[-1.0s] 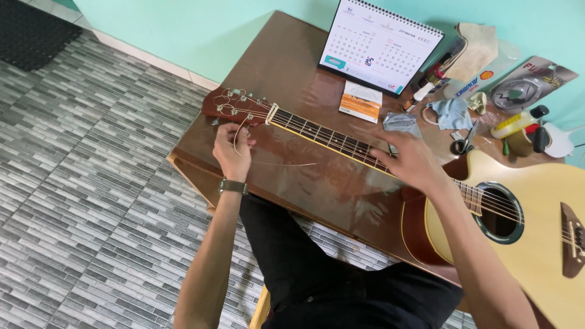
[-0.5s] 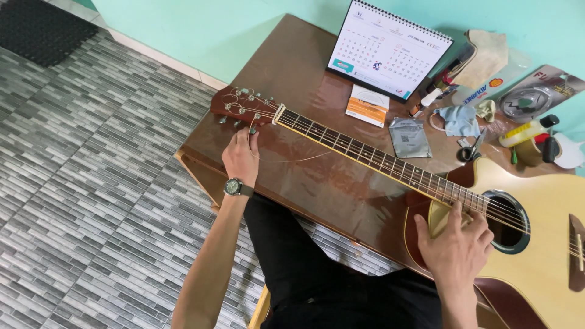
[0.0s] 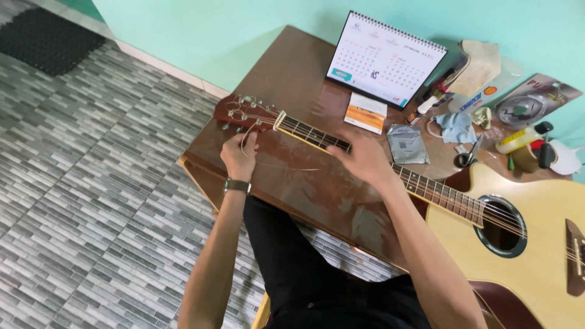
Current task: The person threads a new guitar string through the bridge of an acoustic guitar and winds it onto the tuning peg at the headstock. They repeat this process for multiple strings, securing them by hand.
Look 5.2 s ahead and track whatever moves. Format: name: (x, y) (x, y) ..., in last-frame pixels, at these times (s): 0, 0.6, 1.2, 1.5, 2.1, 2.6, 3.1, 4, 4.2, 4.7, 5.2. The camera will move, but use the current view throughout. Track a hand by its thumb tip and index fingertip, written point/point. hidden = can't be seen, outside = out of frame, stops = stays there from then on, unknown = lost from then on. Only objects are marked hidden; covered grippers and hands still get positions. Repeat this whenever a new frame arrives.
bronze guitar string: (256, 162) (268, 161) (257, 166) (257, 165) (259, 164) (260, 164) (261, 163) (256, 164) (259, 160) (269, 161) (266, 169)
right hand: (329, 149)/(336, 135) (318, 147)/(330, 138) (317, 138)/(330, 139) (308, 137)/(318, 128) (316, 148)/(314, 143) (317, 147)/(315, 144) (329, 155)/(316, 144) (331, 157)/(314, 144) stops

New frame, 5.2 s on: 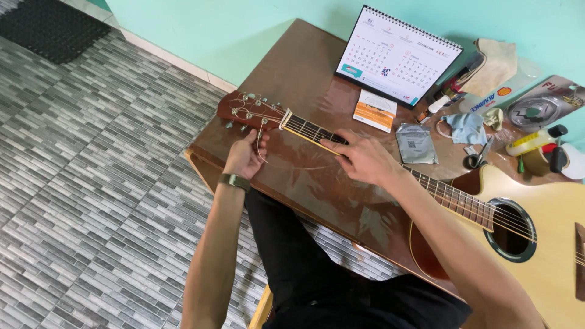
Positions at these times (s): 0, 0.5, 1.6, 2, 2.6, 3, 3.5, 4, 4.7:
bronze guitar string: (273, 165) (280, 162) (283, 163) (297, 126) (290, 153) (290, 151) (293, 148) (293, 143) (293, 135)
left hand: (254, 128)/(268, 138) (254, 134)/(262, 143) (281, 158)/(281, 156) (310, 122)/(297, 120) (262, 142)/(253, 137) (265, 147)/(252, 139) (260, 141)/(253, 139) (262, 144)/(252, 141) (252, 138)/(264, 148)

